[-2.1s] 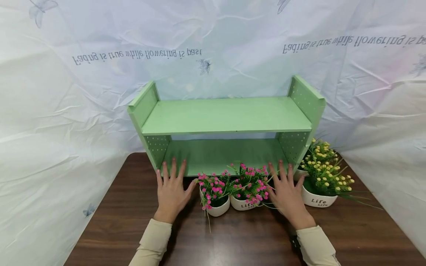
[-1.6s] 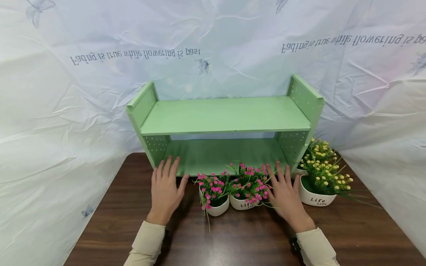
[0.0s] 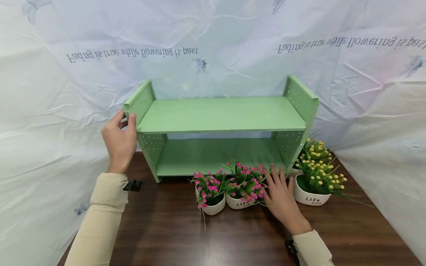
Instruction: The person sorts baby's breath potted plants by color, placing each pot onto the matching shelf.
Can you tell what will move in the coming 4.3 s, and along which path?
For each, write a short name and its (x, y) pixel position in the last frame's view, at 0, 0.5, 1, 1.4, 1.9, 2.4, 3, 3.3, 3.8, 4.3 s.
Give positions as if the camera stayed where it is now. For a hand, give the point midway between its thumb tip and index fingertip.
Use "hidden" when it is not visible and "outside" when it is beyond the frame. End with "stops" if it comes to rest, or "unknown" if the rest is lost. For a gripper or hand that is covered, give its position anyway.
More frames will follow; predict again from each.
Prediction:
pink flowers in white pot: (243, 188) (243, 188) (243, 188) (244, 188) (244, 188) (249, 180) (248, 165) (245, 159) (240, 153) (239, 152)
right hand: (265, 179) (264, 188) (258, 197) (257, 195) (257, 193) (262, 186) (262, 175) (258, 170) (250, 164) (249, 161)

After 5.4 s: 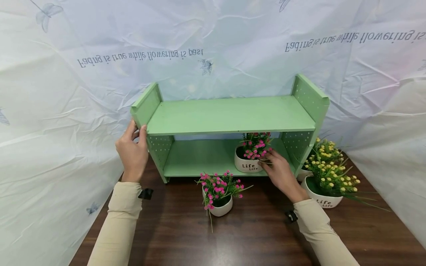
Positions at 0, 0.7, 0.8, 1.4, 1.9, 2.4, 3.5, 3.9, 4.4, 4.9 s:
pink flowers in white pot: (218, 194) (218, 194) (218, 194) (218, 194) (218, 194) (222, 188) (221, 187) (220, 187) (214, 183) (205, 171)
right hand: (262, 162) (263, 175) (261, 181) (229, 198) (223, 195) (232, 188) (225, 199) (224, 197) (222, 195) (216, 184)

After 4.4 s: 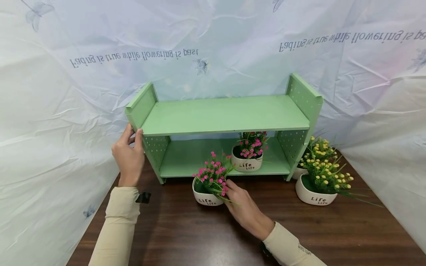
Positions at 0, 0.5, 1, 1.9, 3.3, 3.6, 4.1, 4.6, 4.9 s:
pink flowers in white pot: (211, 183) (202, 171) (206, 155) stops
right hand: (219, 195) (213, 184) (219, 168) (215, 163) (217, 166) (227, 176) (272, 190) (323, 202) (330, 202)

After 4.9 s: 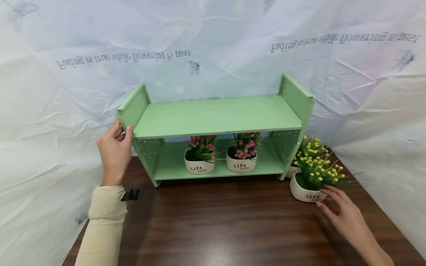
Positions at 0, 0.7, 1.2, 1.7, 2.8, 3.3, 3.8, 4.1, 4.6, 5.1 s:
yellow flowers in white pot: (313, 180) (313, 180) (313, 183) (314, 179) (305, 143) (297, 127) (278, 113) (264, 104) (249, 98) (245, 95)
right hand: (323, 199) (328, 198) (326, 198) (330, 197) (321, 162) (312, 145) (293, 130) (278, 120) (262, 109) (258, 106)

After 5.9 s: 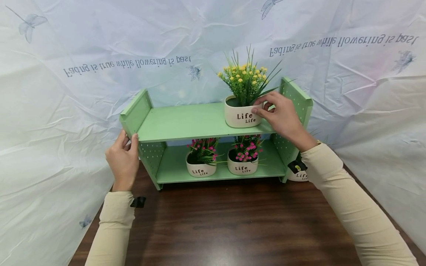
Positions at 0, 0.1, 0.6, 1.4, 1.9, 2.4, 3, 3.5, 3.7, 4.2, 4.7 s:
yellow flowers in white pot: (299, 168) (299, 168) (299, 168) (299, 168) (299, 168) (299, 168) (299, 168) (308, 162) (305, 162) stops
left hand: (133, 132) (133, 132) (133, 132) (132, 131) (132, 131) (132, 132) (132, 132) (131, 130) (130, 125) (128, 118) (133, 137)
right hand: (256, 108) (256, 108) (256, 108) (260, 107) (305, 122) (322, 148) (319, 168) (314, 171) stops

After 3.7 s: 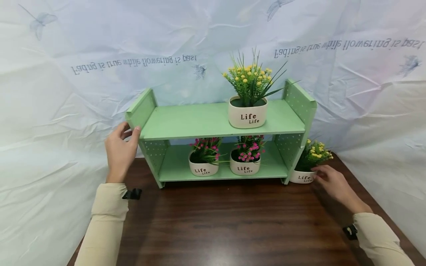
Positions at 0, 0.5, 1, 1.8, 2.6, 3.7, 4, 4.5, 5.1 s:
yellow flowers in white pot: (309, 162) (304, 160) (307, 161) (312, 164) hidden (238, 122) (225, 112) (206, 101) (194, 101)
left hand: (135, 123) (133, 116) (138, 134) (139, 137) stops
right hand: (315, 175) (314, 175) (315, 174) (326, 180) (331, 186) (262, 146) (242, 134) (218, 117) (203, 114)

